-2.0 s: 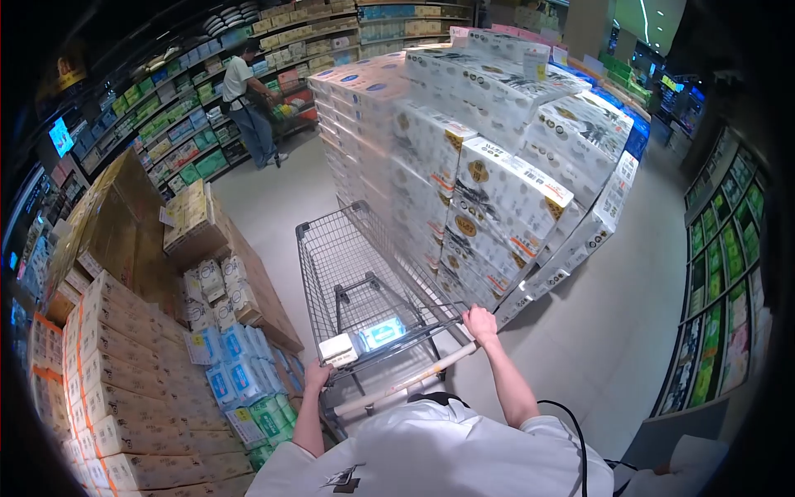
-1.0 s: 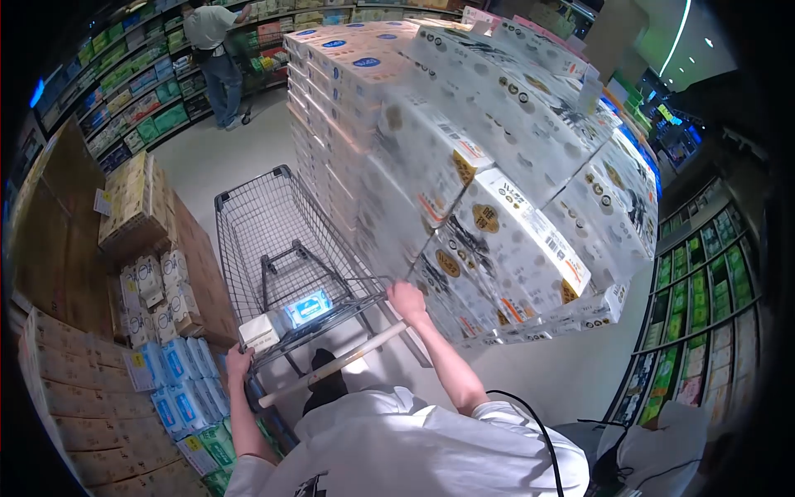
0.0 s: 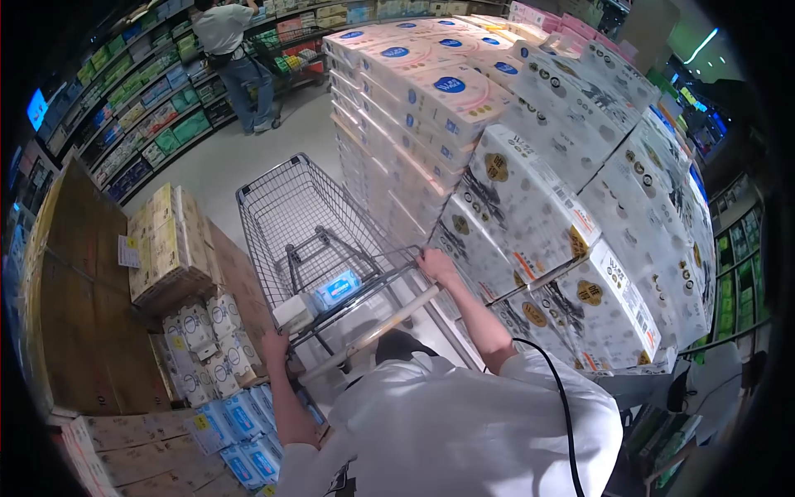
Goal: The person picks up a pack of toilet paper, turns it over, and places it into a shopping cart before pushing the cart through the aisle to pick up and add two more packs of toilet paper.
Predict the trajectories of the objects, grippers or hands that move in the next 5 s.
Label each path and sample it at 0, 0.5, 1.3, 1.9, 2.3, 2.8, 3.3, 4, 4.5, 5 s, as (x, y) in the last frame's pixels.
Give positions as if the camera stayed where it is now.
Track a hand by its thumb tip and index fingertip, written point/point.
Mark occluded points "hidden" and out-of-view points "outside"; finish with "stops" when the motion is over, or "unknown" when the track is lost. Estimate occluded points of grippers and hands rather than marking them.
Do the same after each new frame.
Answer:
metal shopping cart: (318, 255) (319, 208) (336, 152) (296, 76) stops
pink Wider toilet paper pack: (456, 96) (456, 96) (456, 96) (459, 96) (456, 98) (427, 103) (355, 113) (351, 119) (353, 125) (354, 140)
left hand: (285, 333)/(280, 331) (275, 298)/(269, 298) (296, 200)/(288, 188) (427, 73)/(402, 83) (425, 79)/(404, 83) (383, 89)/(363, 88) (306, 81)/(299, 81) (299, 88)/(288, 84) (287, 99)/(302, 102) (295, 123)/(311, 123)
right hand: (418, 257)/(424, 256) (401, 220)/(405, 222) (391, 206)/(399, 204) (440, 141)/(476, 127) (421, 140)/(467, 128) (392, 183)/(431, 150) (419, 167)/(396, 158) (412, 161)/(390, 159) (386, 196)/(390, 165) (387, 188)/(393, 162)

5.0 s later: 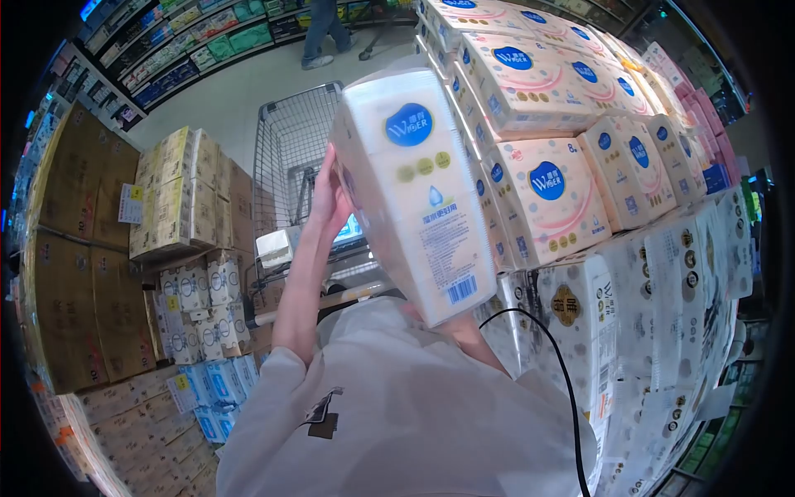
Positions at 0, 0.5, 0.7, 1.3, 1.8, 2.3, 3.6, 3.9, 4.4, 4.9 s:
metal shopping cart: (304, 186) (304, 186) (304, 186) (304, 186) (304, 186) (304, 186) (217, 145) (205, 164) (233, 198) (216, 159)
pink Wider toilet paper pack: (410, 193) (429, 177) (448, 190) (413, 188) (384, 291) (338, 208) (256, 187) (267, 197) stops
left hand: (329, 147)/(357, 142) (300, 203)/(294, 98) (393, 228)/(350, 122) (317, 222)/(285, 133) (324, 318)/(294, 284) (290, 218)/(268, 181) (253, 220)/(248, 206) (256, 265)/(252, 262) (257, 260)/(258, 261) (253, 239)/(252, 243)
right hand: (425, 303)/(450, 251) (520, 248)/(479, 208) (506, 242)/(463, 210) (486, 258)/(471, 228) (433, 286)/(441, 255) (386, 229)/(387, 210) (366, 194)/(370, 185) (409, 221)/(415, 212) (410, 208)/(408, 203) (396, 180)/(395, 175)

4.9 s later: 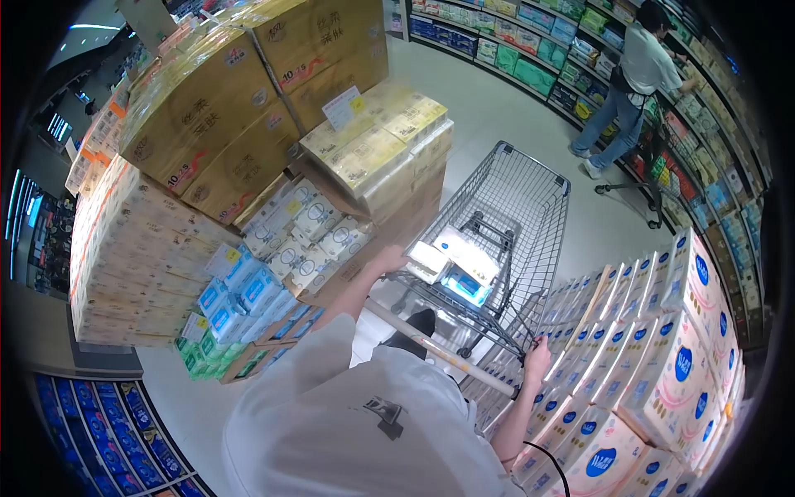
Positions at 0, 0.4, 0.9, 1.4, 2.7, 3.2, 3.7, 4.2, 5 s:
metal shopping cart: (484, 255) (498, 221) (498, 186) (505, 159) (511, 99) (494, 81) (478, 69) (465, 63) (441, 56)
left hand: (407, 260)/(402, 259) (419, 239)/(415, 238) (430, 205)/(433, 199) (448, 176)/(453, 164) (474, 127)/(474, 120) (473, 111)/(466, 106) (461, 99)/(455, 94) (452, 89)/(445, 85) (434, 79)/(427, 82)
right hand: (536, 345)/(539, 341) (550, 312)/(554, 309) (563, 275)/(570, 273) (575, 235)/(581, 231) (576, 133)/(575, 133) (558, 112)/(557, 112) (541, 89)/(541, 89) (525, 77)/(525, 76) (496, 66)/(495, 65)

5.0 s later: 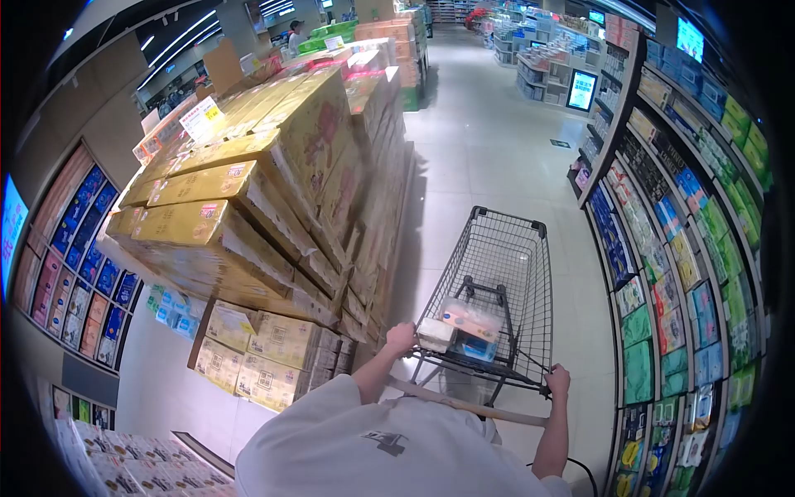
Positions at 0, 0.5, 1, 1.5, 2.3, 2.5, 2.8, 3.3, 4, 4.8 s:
metal shopping cart: (487, 304) (484, 279) (476, 246) (466, 218) (466, 186) (468, 178) (470, 166) (471, 151) (469, 140) (462, 127)
left hand: (417, 339)/(412, 331) (415, 314)/(409, 311) (412, 280)/(407, 278) (413, 248)/(407, 247) (421, 214)/(419, 216) (425, 205)/(424, 207) (428, 192)/(426, 193) (430, 177)/(428, 177) (430, 161)/(428, 162) (428, 141)/(427, 142)
right hand: (547, 376)/(552, 370) (547, 340)/(553, 341) (540, 305)/(546, 307) (530, 270)/(537, 272) (531, 227)/(536, 222) (530, 216)/(535, 210) (528, 201)/(533, 197) (524, 177)/(523, 174) (519, 161)/(517, 158) (512, 148)/(510, 146)

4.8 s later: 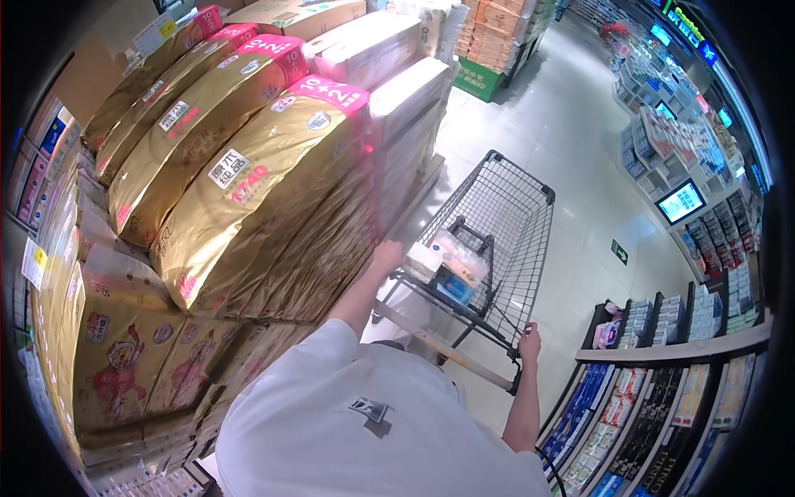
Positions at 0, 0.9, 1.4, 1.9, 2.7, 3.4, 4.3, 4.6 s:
metal shopping cart: (477, 252) (505, 211) (523, 193) (532, 180) (558, 141) (558, 109) (547, 80) (544, 69)
left hand: (397, 258)/(397, 255) (439, 203)/(436, 202) (466, 179)/(466, 179) (484, 169)/(481, 169) (510, 128)/(508, 130) (521, 107)/(518, 104) (521, 81)/(513, 79) (517, 74)/(508, 73)
right hand: (524, 334)/(527, 328) (551, 281)/(551, 277) (571, 250)/(571, 240) (583, 240)/(585, 231) (599, 204)/(599, 196) (600, 165)/(601, 163) (591, 124)/(595, 126) (587, 104)/(589, 103)

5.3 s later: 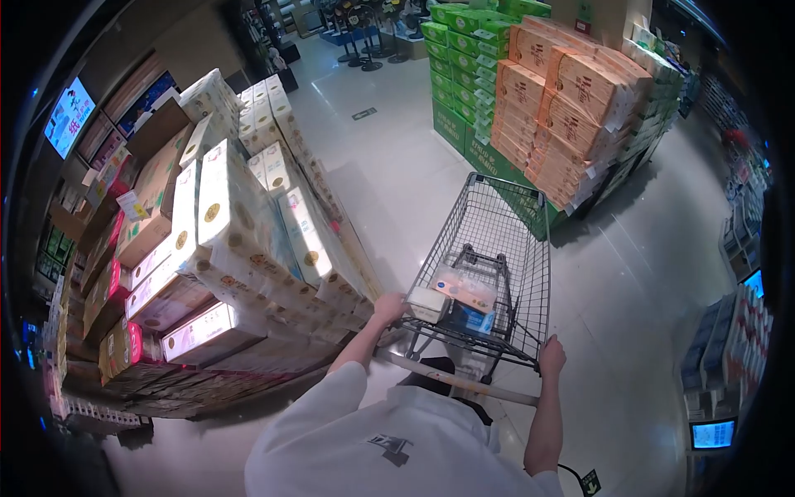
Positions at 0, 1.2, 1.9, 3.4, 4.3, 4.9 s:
metal shopping cart: (479, 281) (457, 222) (442, 191) (415, 158) (404, 186) (390, 185)
left hand: (409, 307)/(408, 297) (405, 259)/(401, 255) (405, 228)/(400, 227) (383, 201)/(379, 198) (372, 230)/(369, 232) (369, 238)/(368, 229)
right hand: (544, 345)/(550, 344) (538, 258)/(537, 257) (526, 217)/(528, 212) (489, 163)/(493, 162) (490, 187)/(494, 187) (395, 179)/(389, 169)

